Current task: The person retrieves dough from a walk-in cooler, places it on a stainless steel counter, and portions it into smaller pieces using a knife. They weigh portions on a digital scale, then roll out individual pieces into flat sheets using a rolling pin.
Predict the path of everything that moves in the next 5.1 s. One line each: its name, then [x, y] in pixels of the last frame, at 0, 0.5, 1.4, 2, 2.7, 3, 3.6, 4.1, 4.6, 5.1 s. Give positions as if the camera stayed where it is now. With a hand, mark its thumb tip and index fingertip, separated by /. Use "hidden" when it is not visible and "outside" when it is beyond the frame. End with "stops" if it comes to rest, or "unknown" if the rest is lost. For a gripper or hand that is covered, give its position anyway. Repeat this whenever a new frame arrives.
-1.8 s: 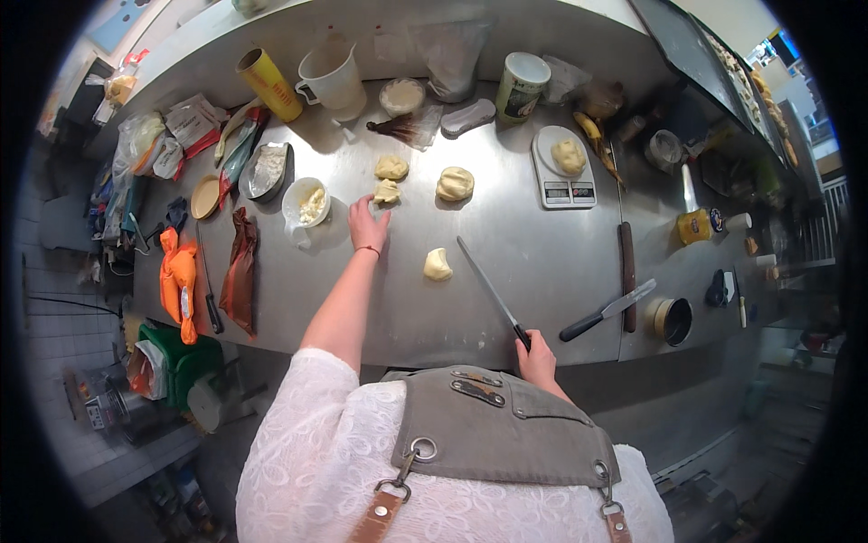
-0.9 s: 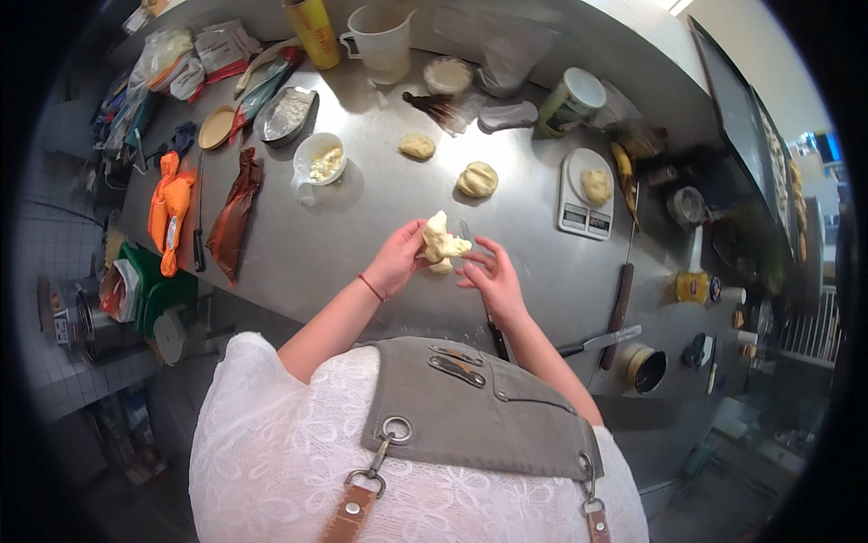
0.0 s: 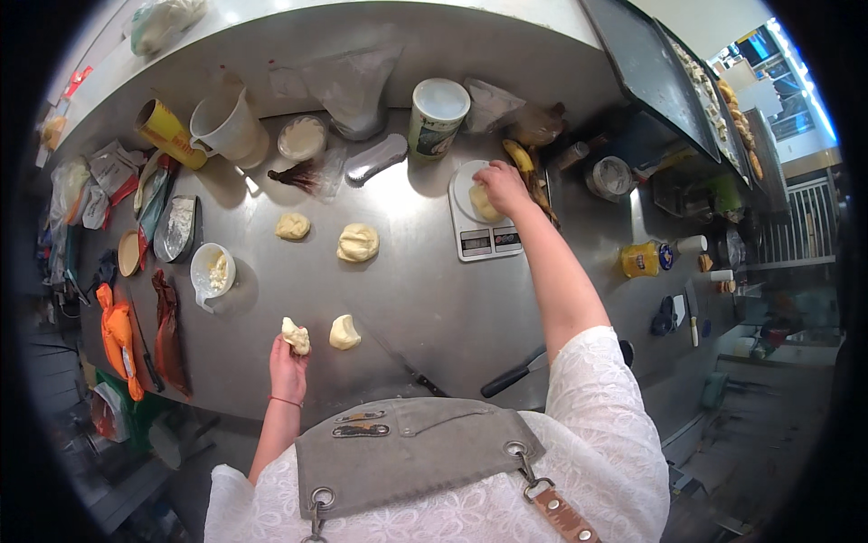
serrated knife with black handle: [404, 364] [404, 364] [390, 350] [443, 304] stops
metal spatula with black handle: [532, 365] [532, 365] [532, 365] [532, 365] [532, 365] [532, 365] [535, 360] [599, 376] [592, 320] [574, 303]
large dough portion: [484, 201] [484, 201] [484, 201] [485, 188] [470, 238] [344, 343] [332, 386] [347, 396] [371, 389] [373, 406]
small ragged dough scrap: [296, 335] [289, 299] [281, 254] stops
wedge-shaped dough piece: [345, 333] [345, 333] [333, 331] [264, 273] [268, 289] stops
left hand: [284, 335]/[292, 330] [274, 300]/[280, 296] [334, 348]/[325, 327] [273, 289]/[251, 259] [407, 355]/[374, 292] [312, 381]/[325, 355] [319, 401]/[340, 393] [343, 410]/[362, 401] [374, 400]/[388, 390] [372, 418]/[387, 405]
right hand: [483, 183]/[477, 180] [483, 286]/[480, 269] [435, 401]/[438, 387] [477, 221]/[503, 186] [513, 234]/[482, 229] [409, 414]/[390, 384] [505, 388]/[523, 376] [595, 400]/[614, 391] [589, 357]/[602, 343] [568, 346]/[582, 338]

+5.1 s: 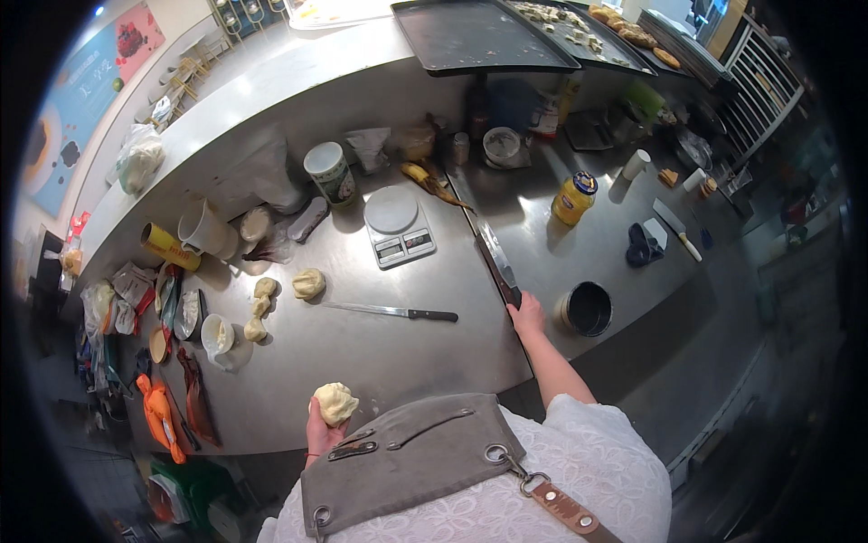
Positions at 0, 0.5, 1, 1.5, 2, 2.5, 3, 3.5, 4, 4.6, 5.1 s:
metal spatula with black handle: [502, 266] [521, 215] [522, 255] [490, 317] [502, 286] [578, 296] [586, 300] [599, 295] stops
dark wooden rolling pin: [496, 276] [506, 231] [505, 256] stops
large dough portion: [335, 403] [342, 405] [346, 392] [322, 409] [320, 416] [342, 401] [333, 385] [318, 381] [306, 398] [312, 408] [338, 394]
left hand: [311, 396]/[328, 389] [316, 399]/[333, 392] [314, 393]/[333, 381] [286, 409]/[310, 400] [287, 411]/[310, 402] [314, 393]/[340, 386] [299, 390]/[319, 376] [300, 398]/[293, 377] [262, 417]/[261, 405] [251, 406]/[270, 412] [292, 407]/[293, 401]
right hand: [508, 307]/[522, 295] [530, 254]/[539, 242] [523, 289]/[536, 273] [421, 350]/[407, 338] [511, 332]/[525, 320] [575, 343]/[587, 331] [567, 327]/[582, 314] [290, 402]/[300, 371] [281, 396]/[287, 391] [289, 404]/[299, 412] [330, 386]/[342, 381]

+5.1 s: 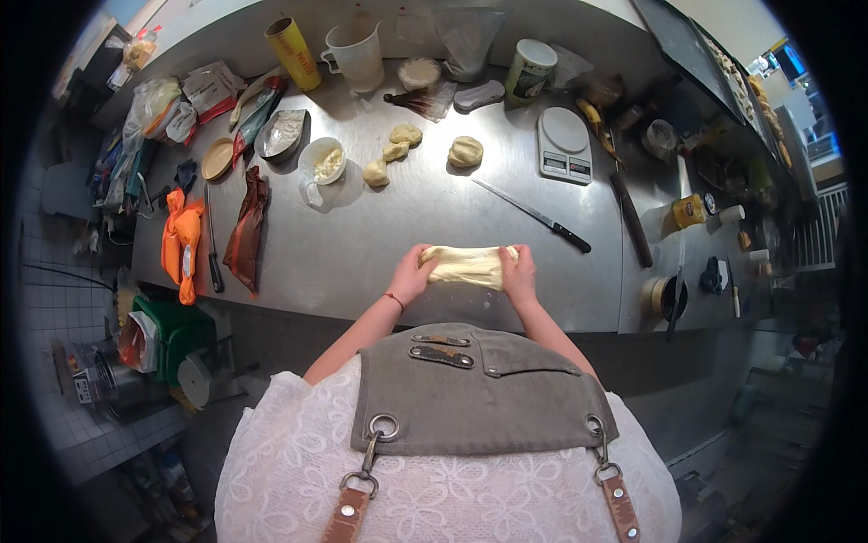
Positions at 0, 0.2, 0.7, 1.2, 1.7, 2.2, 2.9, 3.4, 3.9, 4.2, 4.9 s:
serrated knife with black handle: [534, 214] [534, 214] [534, 214] [534, 214] [534, 214] [530, 209] [523, 202] [586, 231] stops
dark wooden rolling pin: [632, 219] [632, 219] [632, 219] [632, 219] [632, 219] [632, 219] [632, 219] [632, 219] [635, 206] [602, 215] [526, 241]
large dough portion: [467, 266] [460, 258] [451, 240] [443, 236] stops
small ragged dough scrap: [395, 151] [395, 151] [395, 151] [395, 151] [395, 151] [389, 137] [393, 129] stops
wedge-shaped dough piece: [376, 172] [376, 172] [376, 172] [376, 172] [379, 169] [361, 121] stops
left hand: [438, 260]/[436, 254] [430, 247]/[428, 238] [428, 223]/[425, 209] [433, 240]/[442, 220] [378, 166]/[371, 143] [359, 109]/[349, 92] [437, 217]/[449, 203] [453, 230]/[457, 209] [493, 236]/[499, 209] [489, 275]/[489, 244] [420, 227]/[416, 212]
right hand: [500, 249]/[509, 251] [489, 241]/[496, 241] [484, 226]/[495, 222] [457, 247]/[446, 217] [454, 169]/[447, 152] [395, 122]/[389, 109] [563, 204]/[566, 193] [633, 250]/[640, 237] [641, 235]/[649, 230] [610, 250]/[620, 243] [562, 255]/[564, 236]

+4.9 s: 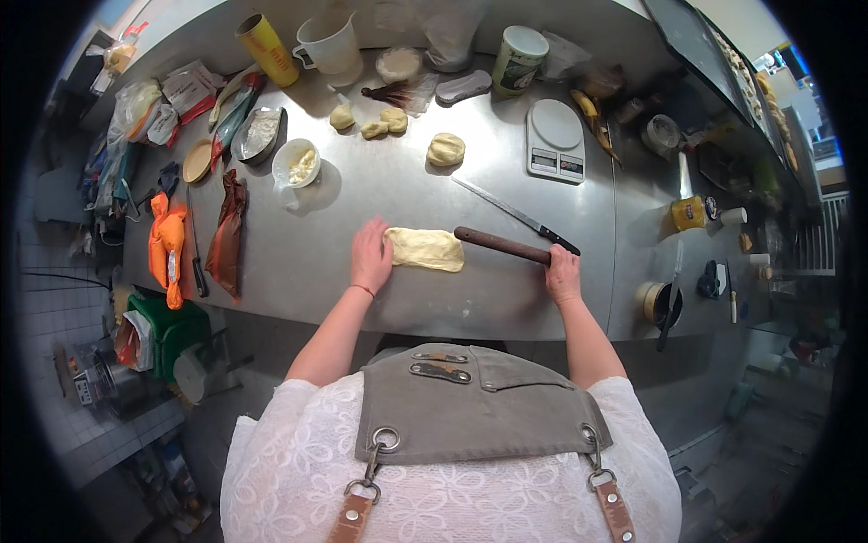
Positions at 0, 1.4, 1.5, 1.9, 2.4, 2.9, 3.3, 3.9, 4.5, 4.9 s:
dark wooden rolling pin: [510, 247] [509, 220] [508, 218] [448, 251] [422, 234] [418, 206] [422, 202] [423, 182] [424, 217] [420, 229]
left hand: [391, 239]/[387, 222] [468, 264]/[475, 244] [474, 264]/[481, 247] [416, 244]/[420, 224] [389, 214]/[387, 190] [386, 164]/[383, 143] [387, 189]/[386, 167] [389, 142]/[386, 130] [384, 171]/[381, 152] [394, 200]/[390, 174]
right hand: [546, 266]/[549, 247] [535, 256]/[544, 246] [528, 258]/[538, 248] [488, 267]/[489, 248] [448, 231]/[461, 201] [446, 178]/[460, 153] [452, 200]/[466, 173] [453, 171]/[464, 149] [458, 190]/[474, 176] [443, 213]/[459, 182]

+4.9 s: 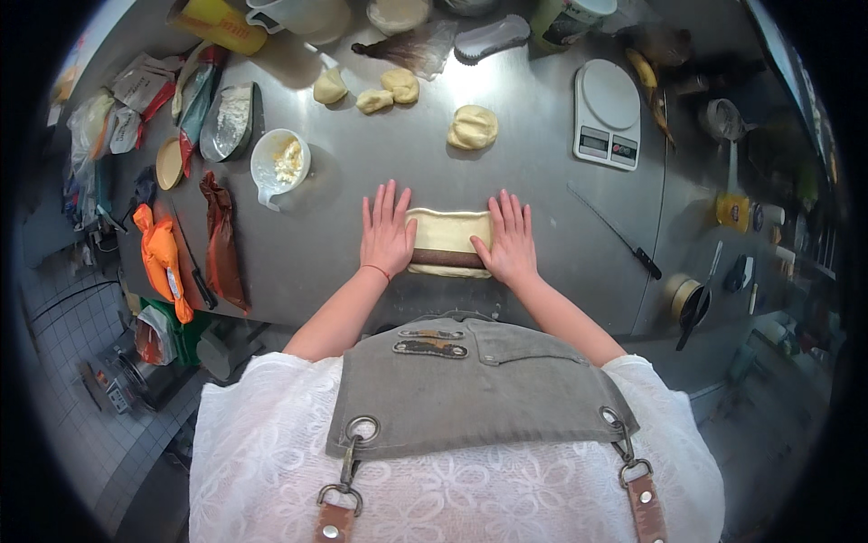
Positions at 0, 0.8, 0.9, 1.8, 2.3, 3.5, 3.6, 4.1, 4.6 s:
dark wooden rolling pin: [446, 258] [442, 298] [442, 304] [437, 335] [437, 358] [441, 326] [448, 292] [448, 210] [458, 208]
left hand: [413, 223]/[405, 190] [410, 296]/[402, 263] [411, 306]/[405, 273] [395, 330]/[399, 319] [394, 354]/[394, 342] [390, 325]/[389, 311] [406, 290]/[403, 267] [409, 186]/[407, 151] [408, 156]/[400, 125]
right hand: [475, 239]/[494, 200] [470, 305]/[487, 270] [467, 316]/[485, 282] [477, 338]/[483, 322] [477, 351]/[480, 346] [480, 326]/[495, 310] [485, 297]/[498, 276] [485, 192]/[497, 157] [495, 173]/[516, 137]

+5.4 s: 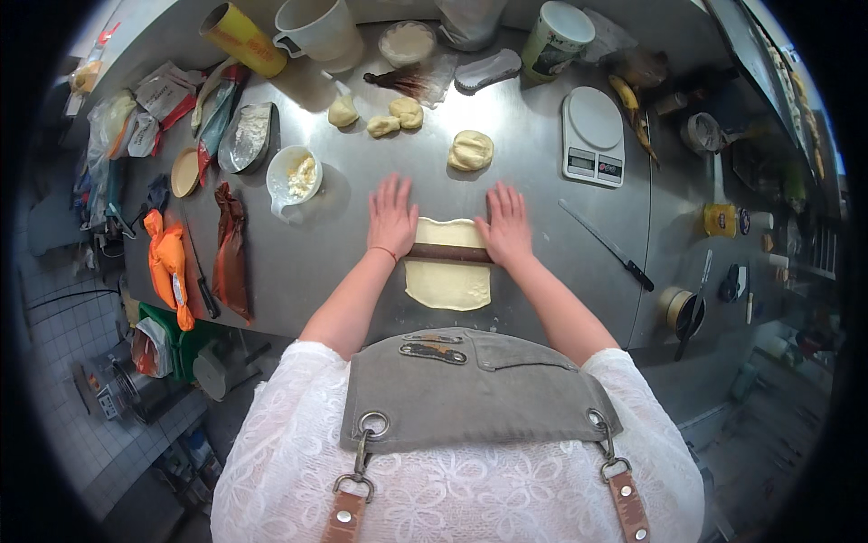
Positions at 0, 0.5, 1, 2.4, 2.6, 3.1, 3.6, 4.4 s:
dark wooden rolling pin: [449, 252] [439, 287] [561, 238] [545, 248] stops
large dough portion: [448, 265] [448, 265] [456, 254] [316, 284] [314, 259] [327, 267] [325, 268] [321, 281]
left hand: [413, 201]/[404, 172] [399, 272]/[386, 242] [424, 233]/[415, 219] [240, 288]/[242, 282] [257, 281]/[258, 276] [270, 293]/[277, 287] [285, 318]/[277, 290] [270, 323]/[270, 308]
right hand: [479, 215]/[494, 186] [475, 302]/[475, 274] [567, 271]/[573, 252] [373, 301]/[370, 293] [365, 297]/[354, 292] [386, 308]/[377, 298] [381, 323]/[381, 300] [395, 342]/[388, 325]

